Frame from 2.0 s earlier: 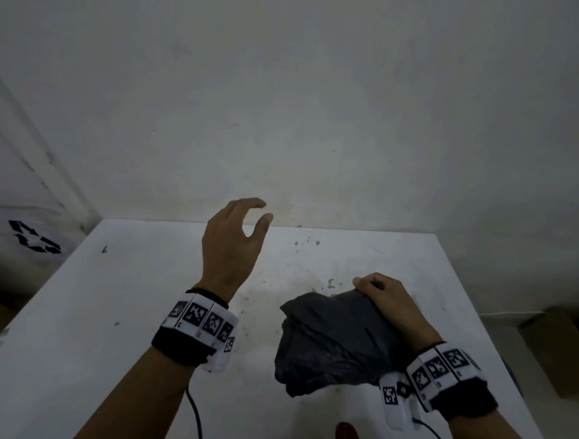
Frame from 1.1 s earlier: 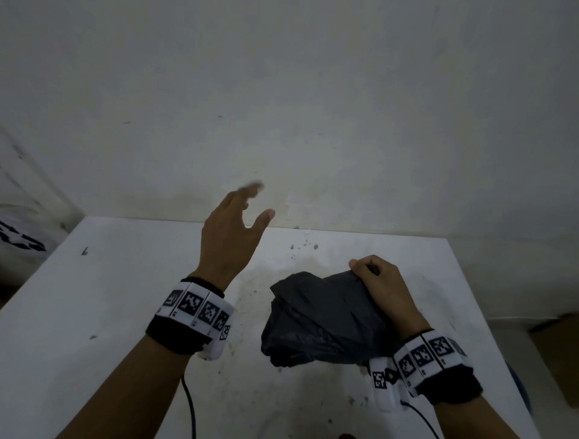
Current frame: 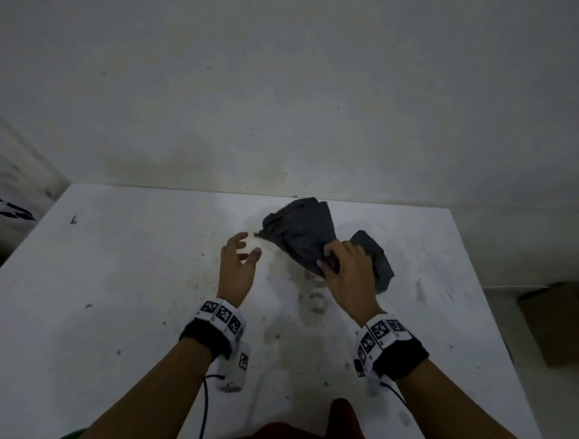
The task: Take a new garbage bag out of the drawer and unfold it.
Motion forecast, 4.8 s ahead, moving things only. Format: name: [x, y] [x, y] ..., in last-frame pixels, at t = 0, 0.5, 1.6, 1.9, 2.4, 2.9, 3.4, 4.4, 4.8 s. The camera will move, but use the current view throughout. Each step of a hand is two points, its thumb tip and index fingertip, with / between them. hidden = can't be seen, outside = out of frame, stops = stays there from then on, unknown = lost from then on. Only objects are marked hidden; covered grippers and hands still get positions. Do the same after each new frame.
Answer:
black garbage bag: [312, 237] [304, 286] [300, 284] [288, 296] [303, 264] [297, 269] [285, 262] [287, 287] [266, 289]
left hand: [258, 248]/[251, 237] [276, 279]/[272, 286] [263, 269]/[269, 281] [251, 263]/[273, 281] [232, 255]/[206, 253] [260, 248]/[267, 253] [237, 283]/[245, 285] [233, 280]/[248, 300] [175, 251]/[215, 250]
right hand: [322, 261]/[327, 257] [294, 295]/[316, 266] [275, 299]/[288, 272] [276, 289]/[277, 281] [332, 241]/[335, 236] [332, 231]/[330, 233] [342, 284]/[345, 281] [271, 333]/[279, 322] [313, 267]/[308, 271]

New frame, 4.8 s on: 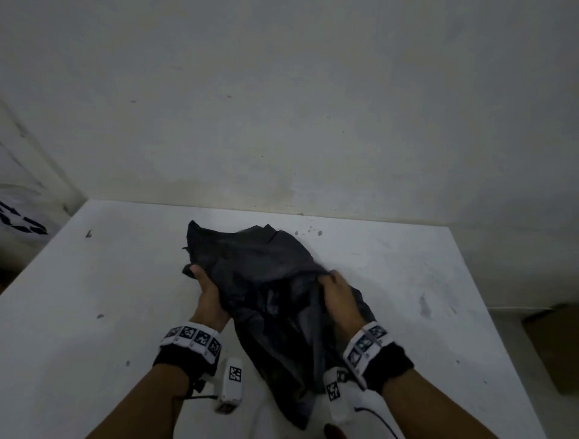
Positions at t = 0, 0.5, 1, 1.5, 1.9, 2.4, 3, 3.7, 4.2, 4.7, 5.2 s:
black garbage bag: [276, 299] [299, 290] [310, 276] [308, 264] [313, 278] [301, 297] [244, 307] [253, 292] [297, 283] [284, 286] [294, 303]
left hand: [193, 260]/[227, 262] [270, 271]/[295, 281] [301, 280]/[302, 279] [213, 257]/[212, 278] [269, 276]/[261, 262] [267, 301]/[261, 288] [265, 321]/[256, 319] [307, 266]/[299, 277] [256, 241]/[249, 255] [203, 249]/[221, 263] [275, 251]/[278, 270]
right hand: [321, 278]/[316, 282] [267, 328]/[279, 291] [322, 249]/[311, 256] [379, 241]/[397, 252] [358, 298]/[360, 263] [327, 335]/[343, 323] [334, 289]/[342, 283] [313, 269]/[298, 282] [380, 250]/[380, 265] [359, 258]/[367, 267] [319, 267]/[321, 268]

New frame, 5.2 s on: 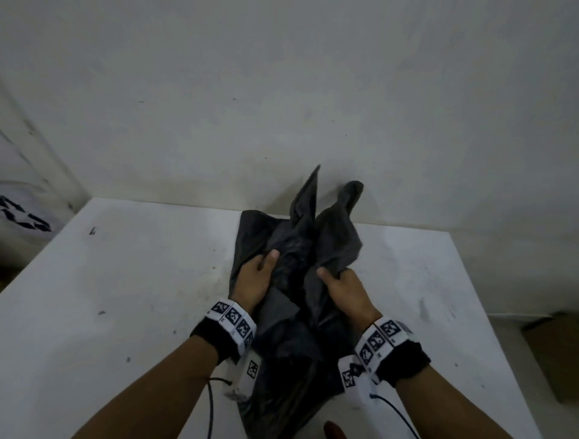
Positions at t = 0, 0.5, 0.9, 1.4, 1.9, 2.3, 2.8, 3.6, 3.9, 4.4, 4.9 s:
black garbage bag: [294, 303] [282, 303] [289, 305] [271, 313] [275, 323] [257, 319] [285, 259] [288, 228] [296, 231] [298, 241] [281, 219]
left hand: [276, 251]/[279, 270] [200, 272]/[192, 265] [270, 334]/[266, 300] [206, 315]/[193, 306] [246, 348]/[238, 305] [282, 278]/[268, 273] [319, 141]/[326, 168] [252, 158]/[240, 169] [239, 157]/[233, 154] [277, 176]/[280, 195] [239, 155]/[244, 159]
right hand: [320, 268]/[321, 269] [344, 279]/[367, 285] [356, 292]/[374, 278] [392, 303]/[408, 312] [418, 322]/[436, 332] [365, 266]/[373, 259] [345, 145]/[340, 144] [372, 86]/[388, 94] [385, 98]/[397, 102] [365, 92]/[374, 103] [372, 134]/[380, 184]

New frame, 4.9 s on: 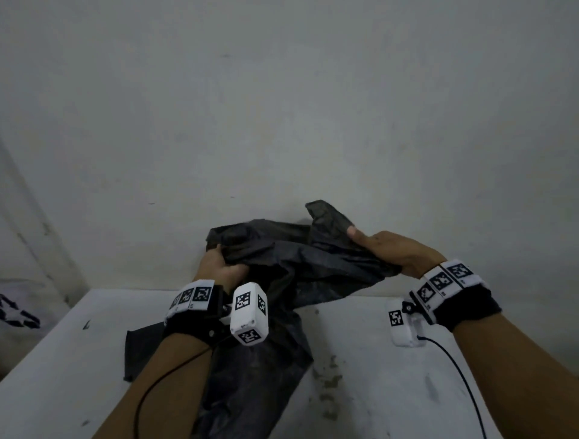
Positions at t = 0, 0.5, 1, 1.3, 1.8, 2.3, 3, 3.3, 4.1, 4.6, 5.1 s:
black garbage bag: [276, 303] [278, 300] [290, 321] [291, 288] [299, 341] [263, 342] [240, 335] [275, 351] [294, 311] [299, 288] [280, 268]
left hand: [238, 249]/[241, 250] [245, 232]/[274, 253] [252, 264]/[289, 275] unknown
right hand: [346, 226]/[361, 264] [401, 201]/[355, 211] [396, 219]/[354, 219] [423, 253]/[378, 247] [367, 264]/[392, 245] [301, 312]/[328, 277] [297, 262]/[298, 275] [320, 278]/[352, 256] [404, 214]/[379, 227] [397, 211]/[373, 235] [421, 230]/[379, 249]

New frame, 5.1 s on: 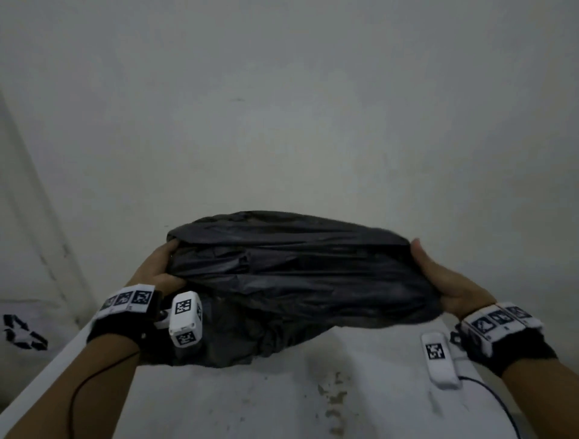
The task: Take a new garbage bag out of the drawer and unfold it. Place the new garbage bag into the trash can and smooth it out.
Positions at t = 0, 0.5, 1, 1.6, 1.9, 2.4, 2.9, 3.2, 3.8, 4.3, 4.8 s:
black garbage bag: [289, 281] [290, 293] [343, 367] outside outside outside outside outside outside outside outside
left hand: [202, 239]/[205, 239] [176, 263]/[212, 267] [225, 286]/[242, 284] [433, 322]/[471, 341] [549, 364]/[560, 390] outside outside outside outside outside outside
right hand: [409, 244]/[375, 262] [442, 252]/[405, 259] [537, 346]/[464, 349] outside outside outside outside outside outside outside outside

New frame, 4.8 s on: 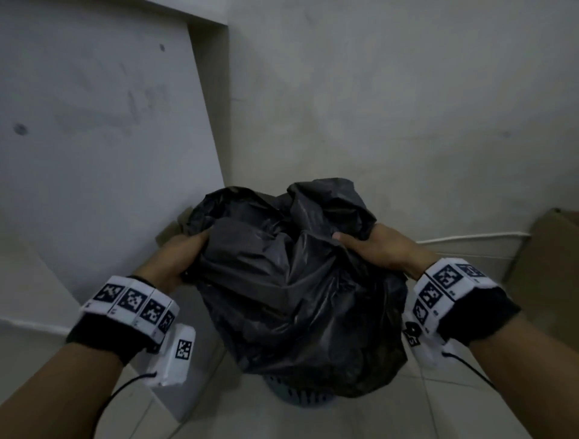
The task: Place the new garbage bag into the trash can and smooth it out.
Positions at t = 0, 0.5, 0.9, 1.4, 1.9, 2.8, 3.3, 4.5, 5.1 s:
black garbage bag: [297, 285] [297, 314] [306, 328] [322, 320] [301, 291] [280, 277] [284, 286] [286, 284] [290, 290]
left hand: [221, 225]/[222, 245] [236, 250]/[241, 264] [250, 304]/[258, 318] [236, 322]/[265, 324] [203, 266]/[216, 274] [181, 274]/[189, 278] [268, 279]/[275, 273] [342, 344]/[324, 278] [262, 329]/[268, 312]
right hand: [330, 232]/[338, 234] [326, 250]/[336, 258] [323, 266]/[334, 273] [396, 246]/[403, 258] [383, 248]/[376, 250] [365, 249]/[369, 261] [360, 267]/[365, 264] [366, 244]/[371, 246] [355, 241]/[353, 249]

